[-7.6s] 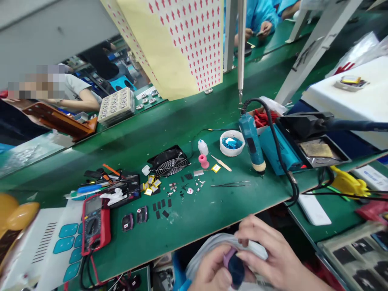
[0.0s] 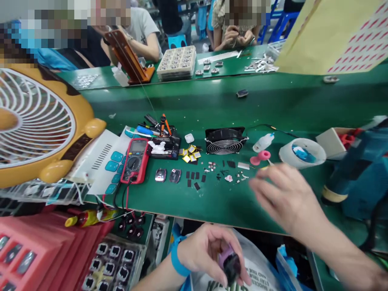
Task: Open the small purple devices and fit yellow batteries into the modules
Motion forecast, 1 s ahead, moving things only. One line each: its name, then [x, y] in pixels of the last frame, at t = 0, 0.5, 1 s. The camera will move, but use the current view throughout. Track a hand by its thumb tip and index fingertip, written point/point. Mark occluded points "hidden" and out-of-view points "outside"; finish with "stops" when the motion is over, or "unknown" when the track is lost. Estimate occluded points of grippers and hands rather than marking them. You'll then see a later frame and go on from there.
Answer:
small purple device: [229, 263] [247, 279] [247, 288]
left hand: outside/[233, 256] outside/[244, 278] outside
right hand: [254, 184]/[246, 189] [253, 287]/[255, 287] [277, 218]/[260, 207]

